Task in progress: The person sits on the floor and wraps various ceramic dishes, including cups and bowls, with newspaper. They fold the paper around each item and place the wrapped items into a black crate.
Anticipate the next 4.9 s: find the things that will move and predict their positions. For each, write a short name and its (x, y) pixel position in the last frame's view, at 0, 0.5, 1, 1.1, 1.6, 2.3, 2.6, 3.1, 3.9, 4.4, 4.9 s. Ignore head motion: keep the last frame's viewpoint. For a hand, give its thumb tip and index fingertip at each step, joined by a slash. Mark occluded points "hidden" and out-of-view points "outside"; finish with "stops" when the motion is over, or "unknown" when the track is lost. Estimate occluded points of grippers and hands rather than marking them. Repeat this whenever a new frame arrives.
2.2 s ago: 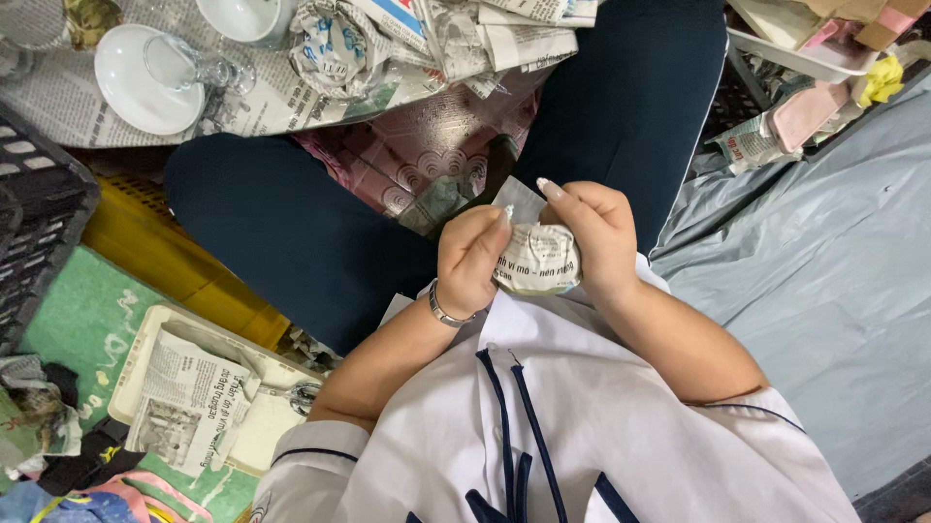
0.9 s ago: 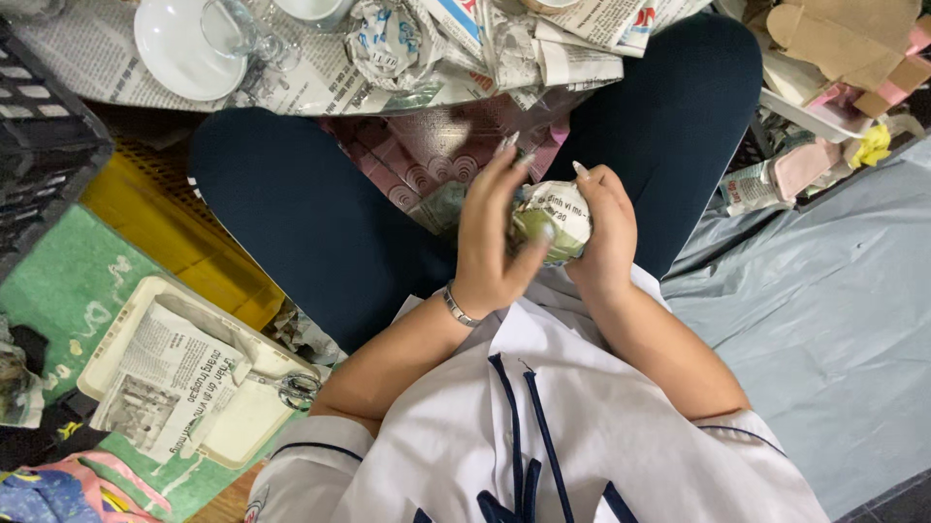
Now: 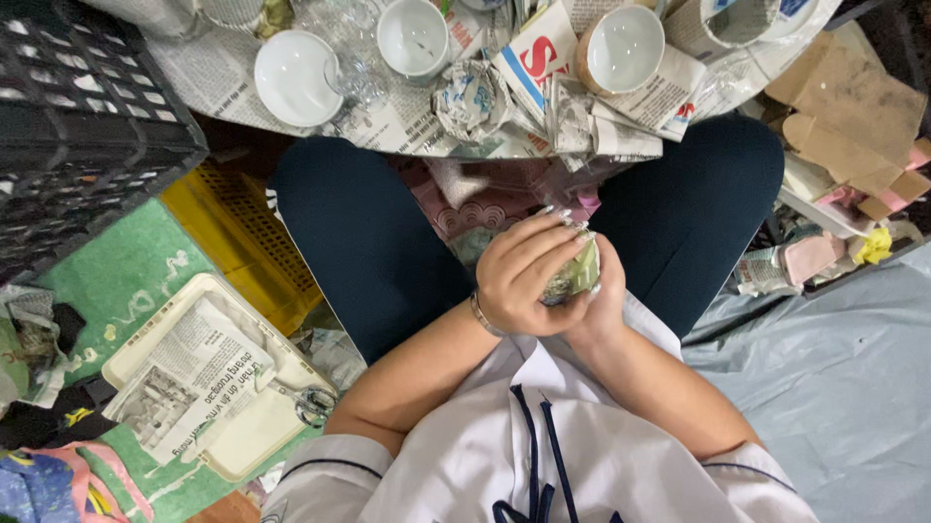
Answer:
small newspaper-wrapped cup: (570, 267) (562, 239) (507, 205) (500, 191) (431, 45) (440, 67) (427, 95) (434, 72) (470, 59) stops
newspaper sheet with blue headlines: (604, 134) (604, 134) (604, 134) (604, 134) (604, 134) (604, 134) (604, 134) (604, 134) (604, 134) (564, 134) (562, 184)
left hand: (585, 283)/(574, 242) (586, 270)/(591, 243) (534, 222)/(535, 192) (530, 212)/(527, 178) (417, 151)/(415, 109) (438, 136)/(426, 94) (451, 132)/(426, 87) (468, 133)/(442, 86) (527, 178)/(523, 139) (558, 164)/(568, 132) (515, 215)/(521, 194)
right hand: (593, 238)/(571, 236) (573, 216)/(553, 215) (549, 174)/(520, 173) (547, 167)/(518, 164) (450, 108)/(447, 78) (449, 124)/(437, 95) (454, 141)/(438, 85) (486, 160)/(467, 109) (608, 87)/(623, 72) (581, 132)/(606, 87) (578, 153)/(603, 68)

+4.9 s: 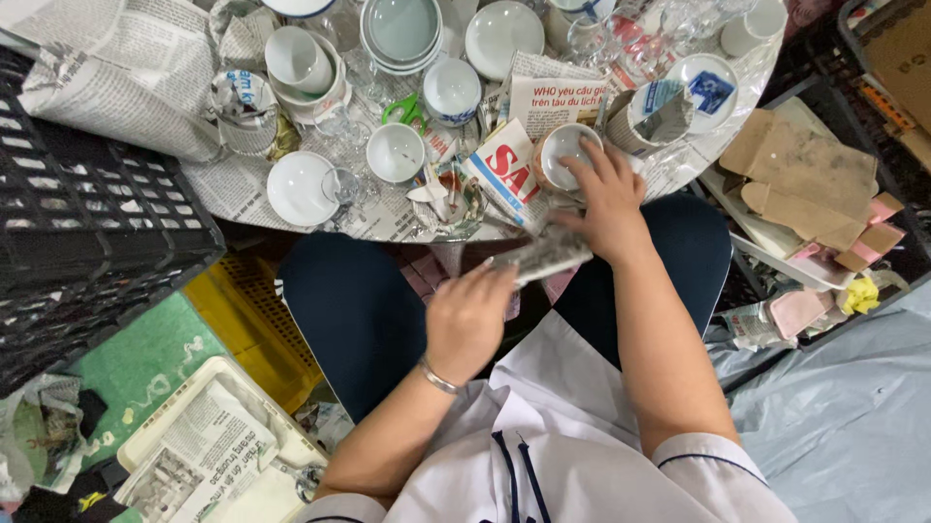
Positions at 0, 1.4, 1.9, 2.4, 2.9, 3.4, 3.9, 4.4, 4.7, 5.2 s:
newspaper sheet with blue headlines: (538, 257) (485, 225) (541, 256) (491, 229) (501, 222) (504, 215) (470, 370) (544, 302) (560, 336) (685, 293)
left hand: (498, 287)/(502, 268) (472, 276)/(424, 226) (494, 274)/(492, 248) (444, 255)/(439, 252) (470, 262)/(473, 256) (472, 259)/(470, 245) (367, 342)/(374, 328) (505, 342)/(511, 328) (552, 374)/(555, 363) (598, 384)/(608, 340)
right hand: (553, 226)/(565, 159) (551, 217)/(543, 210) (653, 226)/(583, 221) (542, 217)/(558, 189) (514, 290)/(505, 231) (530, 233)/(522, 225) (715, 311)/(699, 297) (701, 381)/(666, 330) (611, 363)/(625, 312) (773, 256)/(769, 241)

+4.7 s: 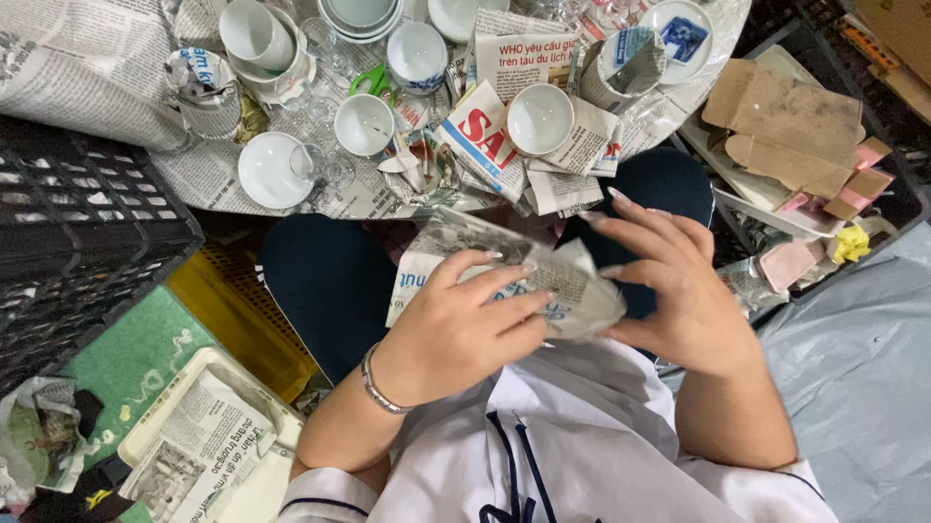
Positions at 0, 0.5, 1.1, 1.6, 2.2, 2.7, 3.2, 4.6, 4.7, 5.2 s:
newspaper sheet with blue headlines: (516, 279) (649, 236) (687, 251) (671, 273) (657, 230) (659, 187) (694, 252) (676, 222) (676, 228) (647, 250)
left hand: (528, 331)/(530, 320) (580, 343)/(586, 295) (607, 286)/(598, 199) (608, 291)/(630, 250) (574, 244)/(555, 221) (613, 248)/(597, 160) (644, 259)/(608, 208) (584, 360)/(614, 292) (575, 353)/(593, 287) (523, 287)/(500, 230)
right hand: (592, 320)/(602, 265) (755, 202)/(751, 187) (756, 266)/(745, 257) (741, 257)/(731, 247) (781, 268)/(770, 261) (734, 291)/(736, 276) (675, 387)/(670, 375) (640, 245)/(687, 196) (642, 237)/(692, 192) (647, 221)/(680, 190)

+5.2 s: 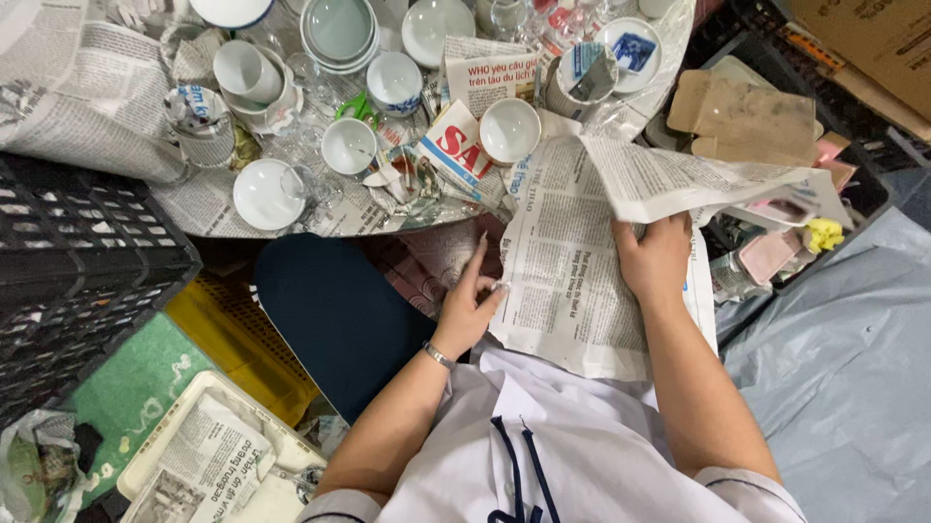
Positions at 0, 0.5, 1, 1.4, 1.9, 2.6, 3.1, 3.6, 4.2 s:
newspaper sheet with blue headlines: (618, 247) (602, 251) (586, 242) (595, 258) (593, 249) (586, 253) (586, 247) (588, 251) (629, 219)
tall ribbed clear glass: hidden outside outside outside outside outside outside outside (593, 266)
left hand: (505, 290)/(480, 236) (439, 279)/(431, 234) (333, 59)/outside outside outside outside outside outside (570, 302)/(567, 288)
right hand: (616, 220)/(644, 190) (610, 229)/(629, 207) (604, 226)/(619, 208) (604, 251)/(612, 229) (598, 240)/(607, 219) (595, 247)/(599, 221) (593, 235)/(601, 211) (596, 241)/(610, 236) (609, 222)/(629, 186)

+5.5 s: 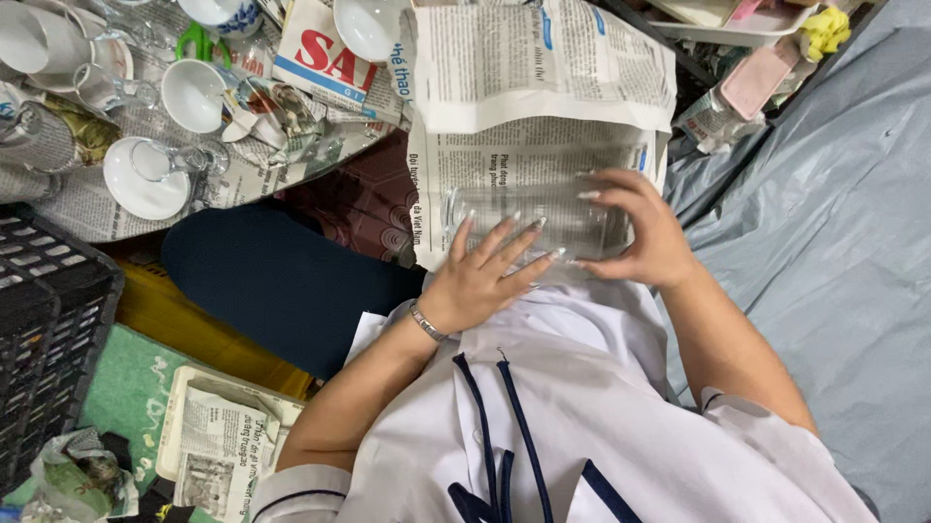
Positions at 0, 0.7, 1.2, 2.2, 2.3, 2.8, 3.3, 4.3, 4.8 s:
newspaper sheet with blue headlines: (541, 138) (540, 136) (537, 141) (542, 140) (556, 138) (593, 134) (572, 147) (573, 167) (563, 182)
tall ribbed clear glass: (531, 221) (564, 208) (558, 211) (560, 207) (567, 208) hidden hidden hidden hidden
left hand: (530, 276)/(561, 257) (534, 283)/(556, 259) (551, 250)/(593, 221) (527, 259)/(573, 193) (538, 267)/(570, 197) (554, 214)/(571, 167) (554, 227)/(557, 180) (540, 229)/(541, 206) (548, 265)/(574, 210)
right hand: (584, 263)/(598, 195) (617, 240)/(631, 164) (620, 258)/(642, 188) (650, 262)/(641, 254) (655, 254)/(650, 244) (616, 271)/(620, 271) (578, 241)/(585, 173) (588, 248)/(598, 192) (600, 208)/(589, 171)

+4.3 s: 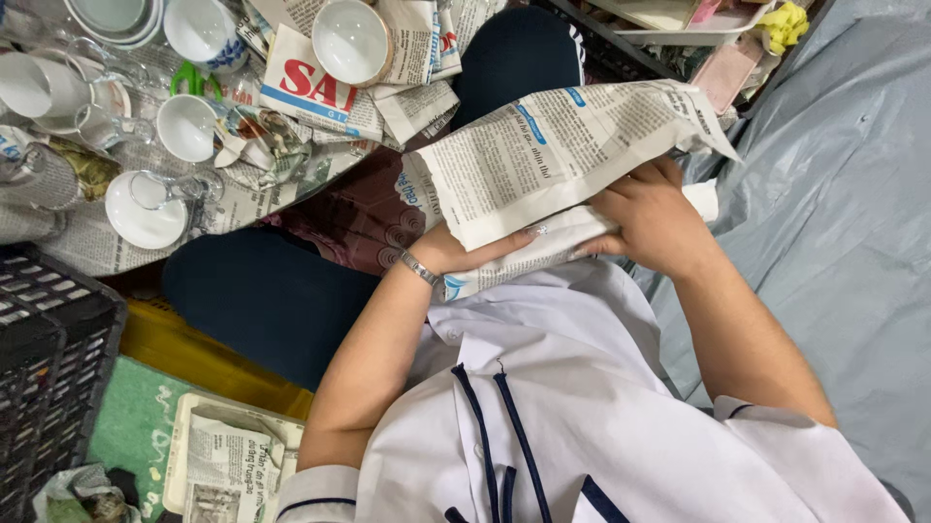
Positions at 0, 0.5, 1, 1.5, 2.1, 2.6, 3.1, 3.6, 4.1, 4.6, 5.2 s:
newspaper sheet with blue headlines: (560, 182) (551, 196) (568, 223) (564, 223) (581, 210) (583, 217) (590, 189) (583, 166) (582, 146) (591, 183) (596, 142)
left hand: (532, 242)/(533, 220) (542, 276)/(563, 222) (544, 278)/(550, 268) (557, 280)/(557, 245) (559, 269)/(542, 228) (556, 263)/(553, 215) (531, 250)/(539, 194) (524, 243)/(515, 172) (499, 218)/(496, 158) (512, 266)/(499, 202) (504, 227)/(481, 165)
right hand: (580, 258)/(586, 204) (589, 220)/(576, 185) (592, 295)/(592, 233) (561, 277)/(553, 225) (587, 273)/(591, 206) (577, 268)/(564, 199) (579, 242)/(577, 179) (554, 226)/(545, 160) (553, 220)/(532, 133) (570, 248)/(549, 196) (541, 203)/(511, 127)

